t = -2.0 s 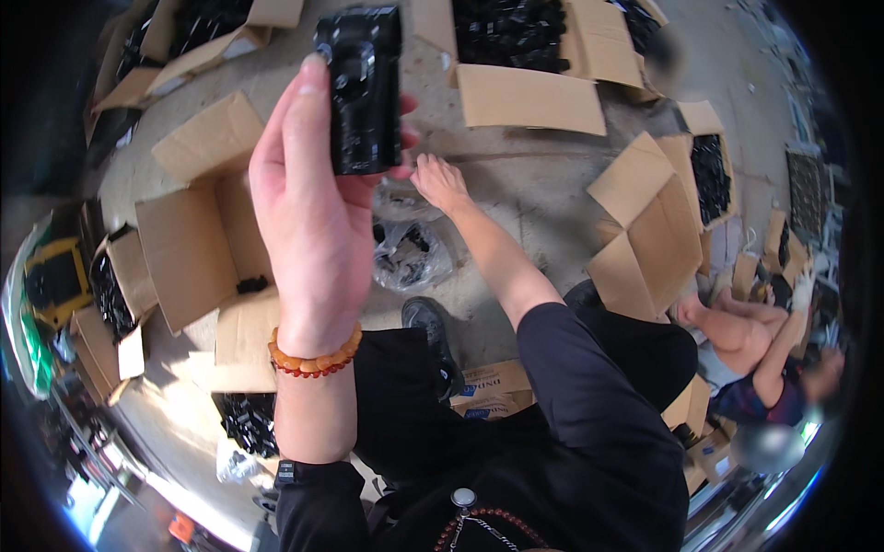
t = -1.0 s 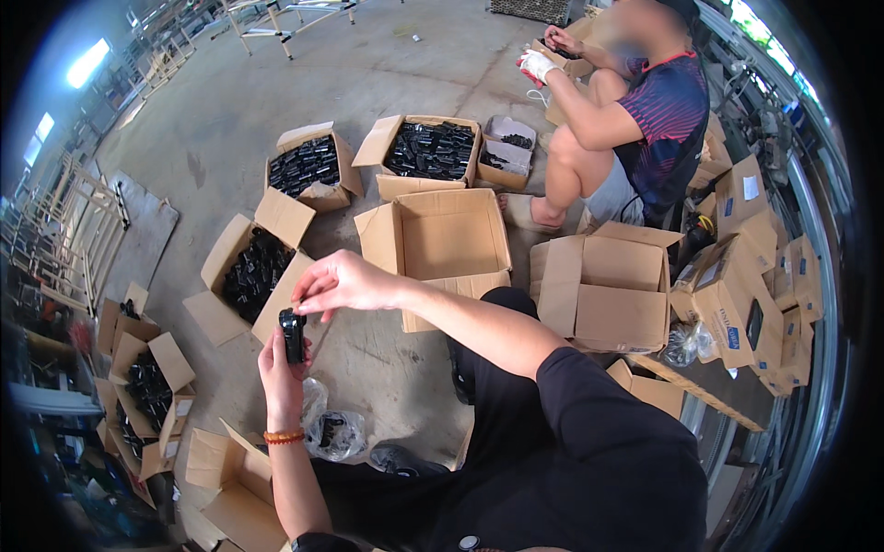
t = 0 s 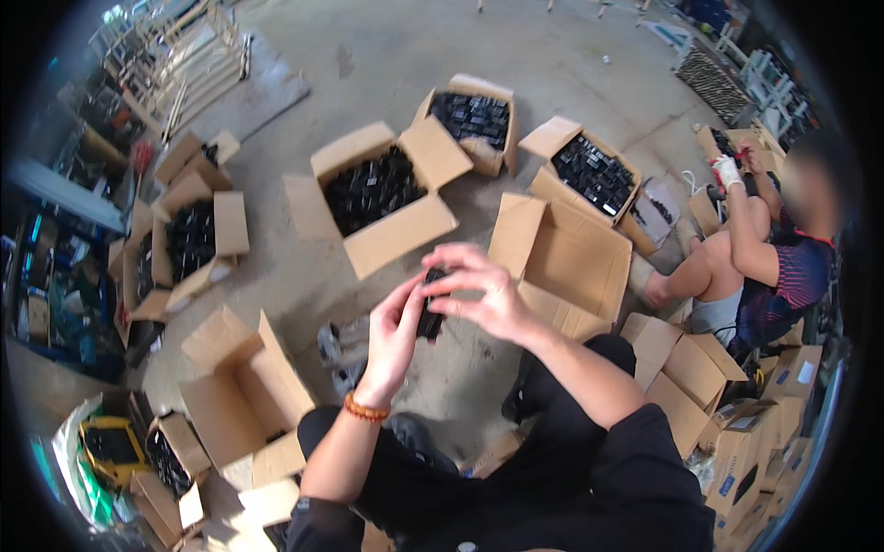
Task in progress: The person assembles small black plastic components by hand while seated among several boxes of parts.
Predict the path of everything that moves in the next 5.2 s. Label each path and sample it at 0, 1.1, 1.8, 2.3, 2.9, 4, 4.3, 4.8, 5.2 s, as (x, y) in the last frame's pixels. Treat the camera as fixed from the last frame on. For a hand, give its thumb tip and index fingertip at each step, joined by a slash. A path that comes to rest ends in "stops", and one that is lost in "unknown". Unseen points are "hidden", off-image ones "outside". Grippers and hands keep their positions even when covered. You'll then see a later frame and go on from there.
glossy black plastic housing: (434, 304) (436, 308) (434, 310) (427, 314) (425, 315) (420, 318) (423, 319) (425, 323) (429, 324)
left hand: (418, 290)/(428, 274) (417, 292)/(431, 272) (416, 293)/(427, 274) (397, 294)/(410, 280) (398, 292)/(412, 280) (389, 294)/(400, 279) (396, 297)/(406, 281) (399, 298)/(408, 281) (405, 301)/(413, 284)
right hand: (436, 310)/(429, 291) (438, 318)/(432, 301) (440, 324)/(431, 307) (437, 329)/(434, 313) (431, 328)/(434, 307) (426, 331)/(419, 312) (427, 333)/(430, 315) (430, 337)/(431, 315) (432, 338)/(432, 316)

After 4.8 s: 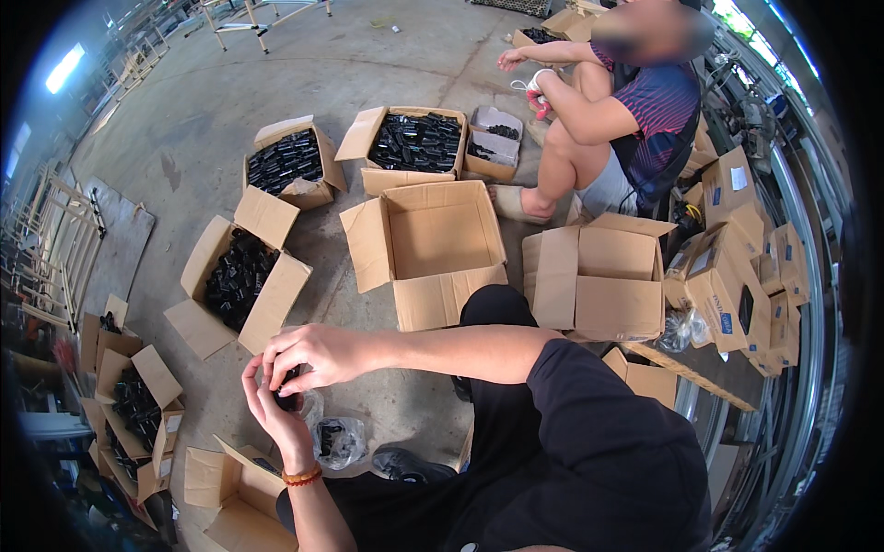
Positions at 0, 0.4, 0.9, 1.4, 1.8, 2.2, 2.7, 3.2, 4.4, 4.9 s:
glossy black plastic housing: (289, 386) (295, 385) (353, 374) (338, 384) (340, 377) (338, 378) (332, 377) (338, 381) (268, 310) hidden
left hand: (262, 378)/(262, 359) (268, 377)/(269, 359) (318, 366)/(335, 356) (305, 374)/(319, 361) (315, 376)/(321, 358) (310, 377)/(314, 357) (304, 376)/(310, 356) (305, 370)/(314, 357) (288, 408)/(294, 404) (244, 495)/(261, 488)
right hand: (292, 398)/(279, 381) (298, 397)/(286, 380) (353, 382)/(344, 370) (337, 398)/(330, 380) (337, 396)/(338, 378) (341, 390)/(327, 376) (344, 393)/(310, 361) (354, 389)/(330, 365) (278, 306)/(286, 309) (385, 378)/(392, 372)

